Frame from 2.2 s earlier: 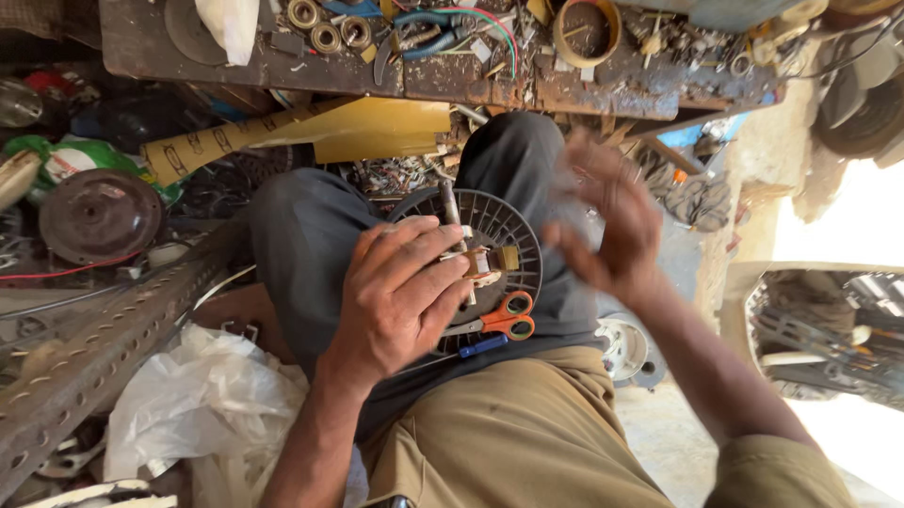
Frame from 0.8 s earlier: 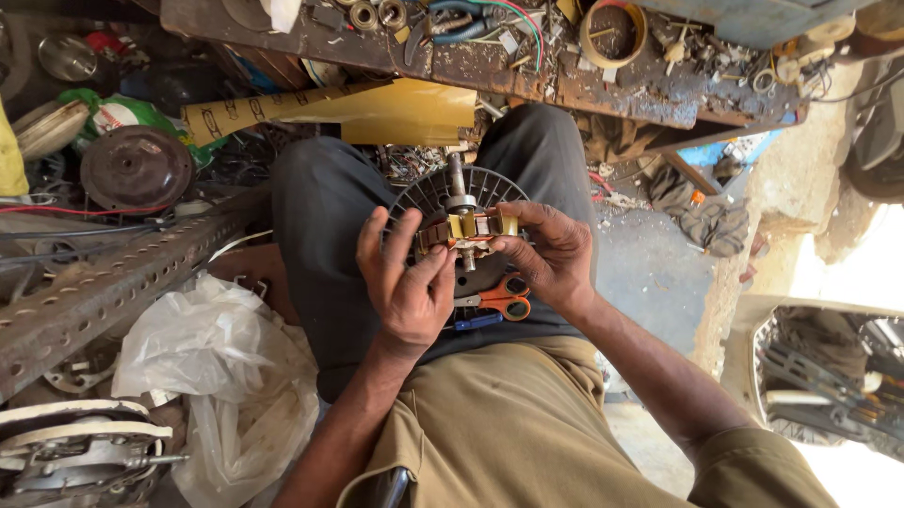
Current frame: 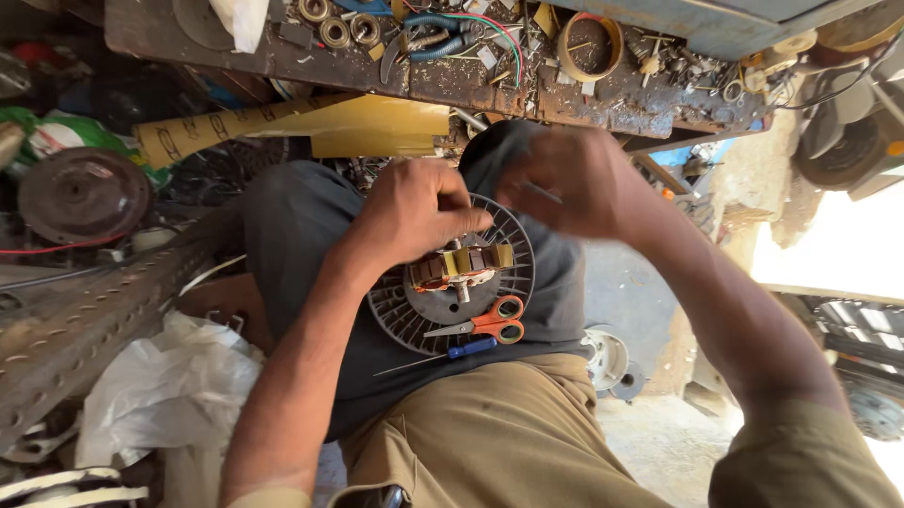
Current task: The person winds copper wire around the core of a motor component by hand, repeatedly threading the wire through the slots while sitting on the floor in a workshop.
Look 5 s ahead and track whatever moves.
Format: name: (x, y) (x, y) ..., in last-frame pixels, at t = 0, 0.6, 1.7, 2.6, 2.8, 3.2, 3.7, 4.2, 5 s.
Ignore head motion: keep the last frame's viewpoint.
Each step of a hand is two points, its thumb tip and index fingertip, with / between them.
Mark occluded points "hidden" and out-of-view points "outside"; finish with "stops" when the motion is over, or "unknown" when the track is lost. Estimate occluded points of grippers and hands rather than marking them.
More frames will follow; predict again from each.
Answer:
thin copper wire: (480, 212) hidden hidden hidden hidden hidden (525, 223) (500, 172) hidden
left hand: (486, 219)/(463, 212) (449, 217)/(432, 229) (468, 255)/(458, 251) (472, 233)/(471, 228) (478, 266)/(469, 265) (475, 238)/(475, 230) (533, 258)/(489, 229) (467, 222)/(471, 217) (490, 230)/(473, 216)
right hand: (514, 207)/(507, 198) (477, 186)/(479, 178) (479, 194)/(471, 189) (525, 339)/(525, 329) (492, 183)/(488, 184) (526, 335)/(524, 329) (582, 142)/(589, 132) (526, 318)/(513, 305) (538, 270)/(507, 250)

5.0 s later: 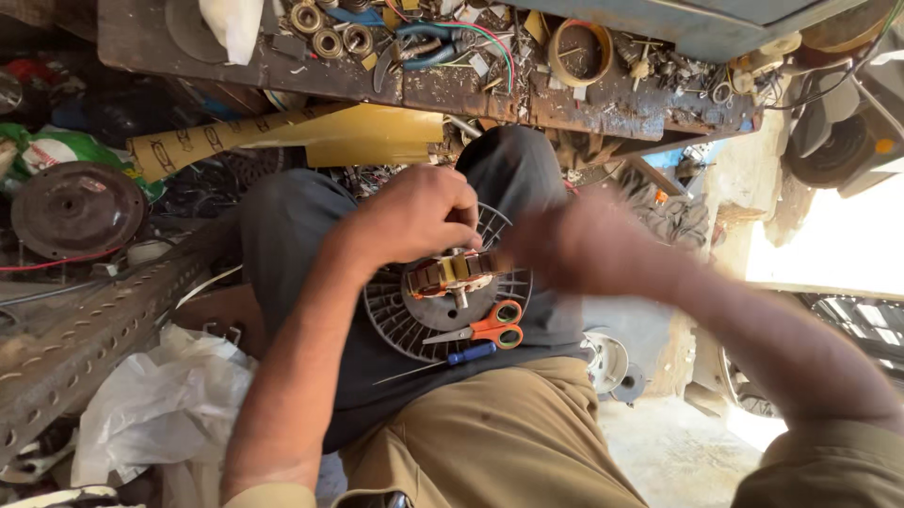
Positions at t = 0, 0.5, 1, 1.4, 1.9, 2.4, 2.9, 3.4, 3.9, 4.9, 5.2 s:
thin copper wire: hidden hidden (478, 213) (489, 224) (506, 241) (488, 193) (477, 193) (500, 174) (517, 165) (492, 200) (484, 211)
left hand: (486, 235)/(469, 222) (490, 237)/(466, 233) (472, 273)/(463, 270) (472, 289)/(479, 268) (494, 305)/(490, 286) (468, 253)/(462, 256) (455, 279)/(454, 273) (474, 223)/(456, 224) (492, 323)/(491, 309) (473, 237)/(468, 224) (485, 289)/(471, 280)
right hand: (537, 272)/(505, 253) (511, 176)/(513, 178) (462, 184)/(474, 184) (520, 318)/(503, 314) (526, 230)/(527, 225) (510, 161)/(513, 148) (489, 149)/(505, 135) (526, 138)/(531, 136) (507, 280)/(529, 275) (522, 287)/(510, 291) (477, 199)/(473, 196)

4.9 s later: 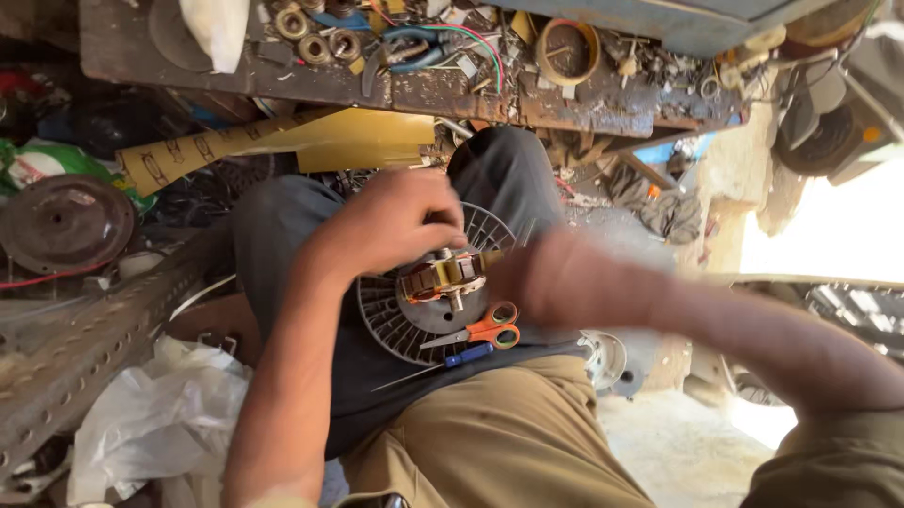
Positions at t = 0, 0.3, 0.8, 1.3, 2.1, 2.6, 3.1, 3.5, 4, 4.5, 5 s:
thin copper wire: (484, 203) (476, 215) (492, 159) (487, 179) (480, 214) (476, 222) (477, 166) hidden hidden hidden hidden
left hand: (465, 240)/(460, 227) (478, 296)/(464, 286) (480, 329)/(483, 313) (459, 296)/(463, 279) (438, 237)/(421, 246) (474, 297)/(464, 296) (478, 326)/(479, 312) (464, 231)/(458, 223) (479, 236)/(473, 222) (491, 226)/(464, 220) (480, 242)/(459, 242)
right hand: (515, 290)/(503, 293) (469, 201)/(464, 198) (492, 252)/(495, 244) (500, 321)/(488, 310) (468, 189)/(470, 184) (467, 208)/(474, 211) (483, 243)/(478, 239) (520, 322)/(514, 316) (528, 265)/(527, 258) (523, 178)/(528, 180) (488, 181)/(489, 177)

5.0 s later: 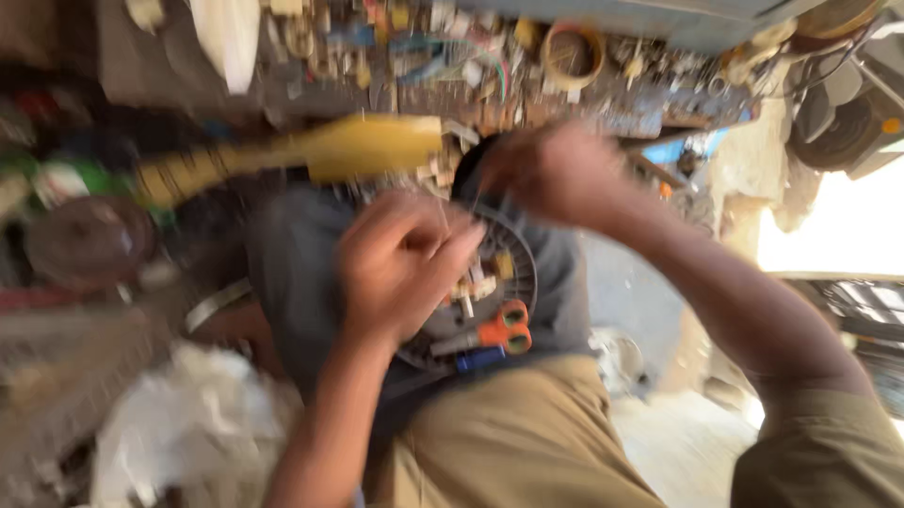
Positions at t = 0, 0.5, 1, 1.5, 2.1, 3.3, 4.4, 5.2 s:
motor stator with shaft: (472, 277) (472, 277) (472, 277) (472, 277) (472, 277) (472, 277) (516, 259) (467, 278)
thin copper wire: hidden hidden hidden (474, 169) (476, 167) (488, 135) hidden (469, 218)
left hand: (472, 244)/(450, 245) (468, 266)/(451, 271) (476, 294)/(477, 285) (472, 324)/(479, 307) (469, 316)/(468, 300) (475, 311)/(472, 300) (477, 278)/(471, 259) (466, 227)/(453, 221)
right hand: (480, 183)/(482, 179) (470, 190)/(466, 185) (459, 211)/(465, 203) (494, 276)/(483, 269) (486, 266)/(505, 259) (481, 216)/(471, 209) (490, 273)/(500, 248) (489, 202)/(485, 194)

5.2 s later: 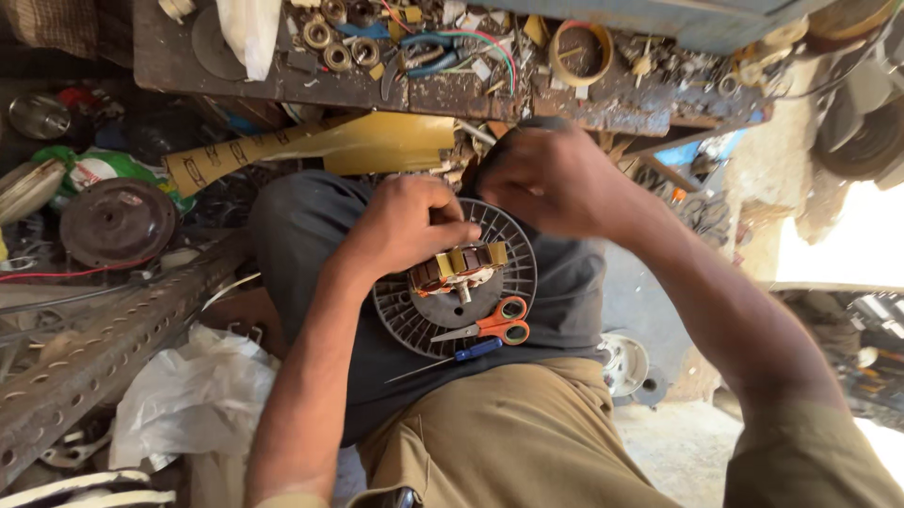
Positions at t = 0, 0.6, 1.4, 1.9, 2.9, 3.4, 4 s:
thin copper wire: (475, 214) (480, 218) hidden hidden hidden (492, 157) hidden
left hand: (471, 223)/(460, 217) (466, 253)/(447, 253) (468, 229)/(459, 217) (490, 232)/(476, 218) (466, 260)/(454, 258) (476, 311)/(480, 301) (487, 299)/(479, 292)
right hand: (494, 200)/(491, 193) (495, 186)/(490, 182) (516, 294)/(505, 282) (545, 211)/(533, 197) (469, 183)/(466, 175) (496, 236)/(499, 229) (480, 223)/(490, 220)

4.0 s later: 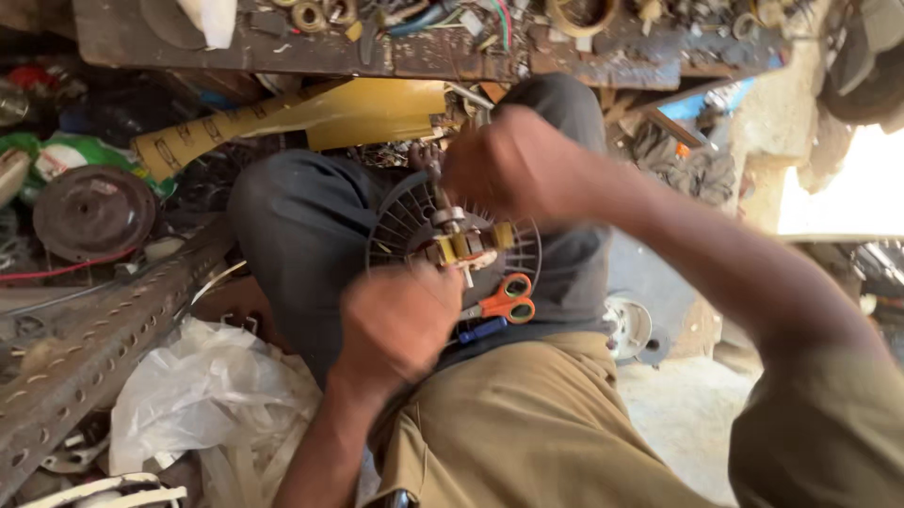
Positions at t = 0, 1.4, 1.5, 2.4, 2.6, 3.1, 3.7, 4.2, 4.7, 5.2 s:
thin copper wire: hidden hidden hidden (458, 188) hidden hidden hidden (459, 193) (467, 200) (475, 139)
left hand: (474, 286)/(464, 279) (484, 202)/(454, 190) (459, 208)/(446, 196) (448, 269)/(433, 264) (474, 213)/(457, 200) (461, 192)/(438, 191) (484, 201)/(461, 194) (431, 234)/(412, 234) (470, 263)/(456, 258) (491, 308)/(486, 298)
right hand: (460, 198)/(472, 193) (526, 170)/(525, 166) (515, 291)/(520, 284) (457, 147)/(450, 144) (542, 218)/(515, 185) (507, 159)/(503, 162) (503, 156)/(507, 163) (457, 160)/(453, 155) (461, 175)/(473, 177) (500, 254)/(488, 243)

